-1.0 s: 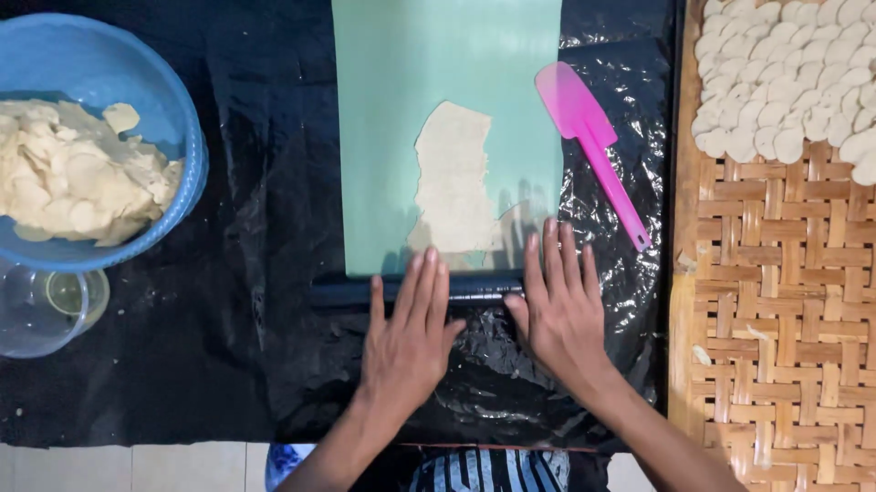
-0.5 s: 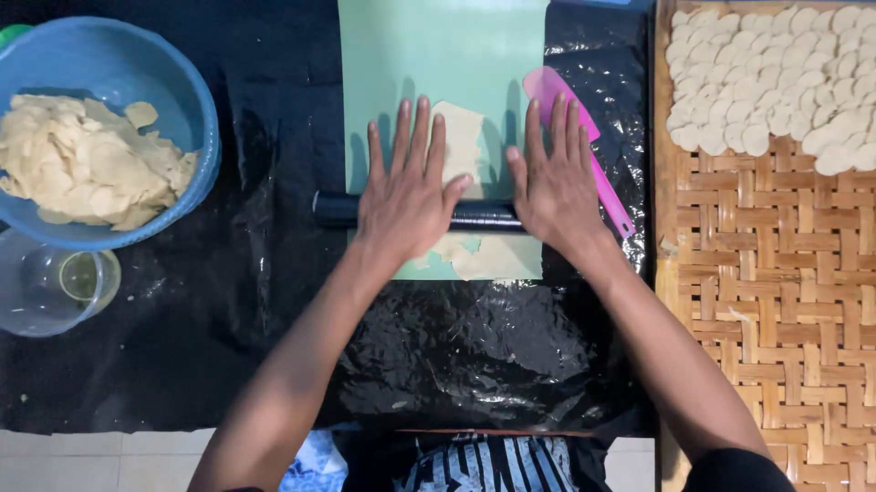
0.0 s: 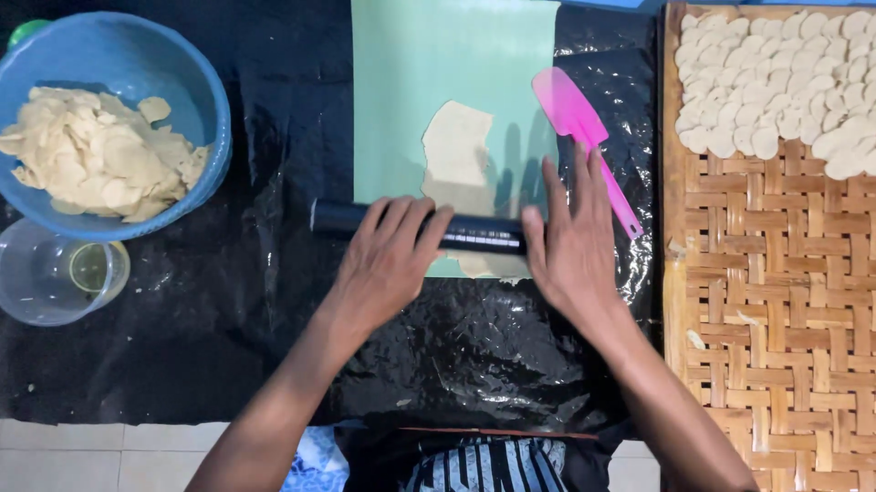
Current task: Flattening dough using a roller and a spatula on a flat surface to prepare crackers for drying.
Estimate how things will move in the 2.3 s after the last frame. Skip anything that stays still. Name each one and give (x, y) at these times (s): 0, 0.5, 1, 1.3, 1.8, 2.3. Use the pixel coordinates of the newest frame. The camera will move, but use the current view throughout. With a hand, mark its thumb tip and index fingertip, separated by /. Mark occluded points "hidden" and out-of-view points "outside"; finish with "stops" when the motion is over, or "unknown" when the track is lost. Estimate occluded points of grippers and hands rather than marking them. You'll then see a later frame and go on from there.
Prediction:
black rolling pin: (449, 231) (455, 288) (465, 314) (445, 312) (451, 265) (354, 204)
left hand: (438, 247)/(444, 205) (450, 328)/(439, 275) (449, 333)/(449, 295) (450, 338)/(439, 295) (455, 290)/(451, 244) (364, 231)/(333, 198)
right hand: (531, 206)/(552, 163) (503, 299)/(539, 244) (533, 349)/(540, 304) (558, 317)/(562, 280) (548, 263)/(557, 233) (590, 159)/(629, 155)

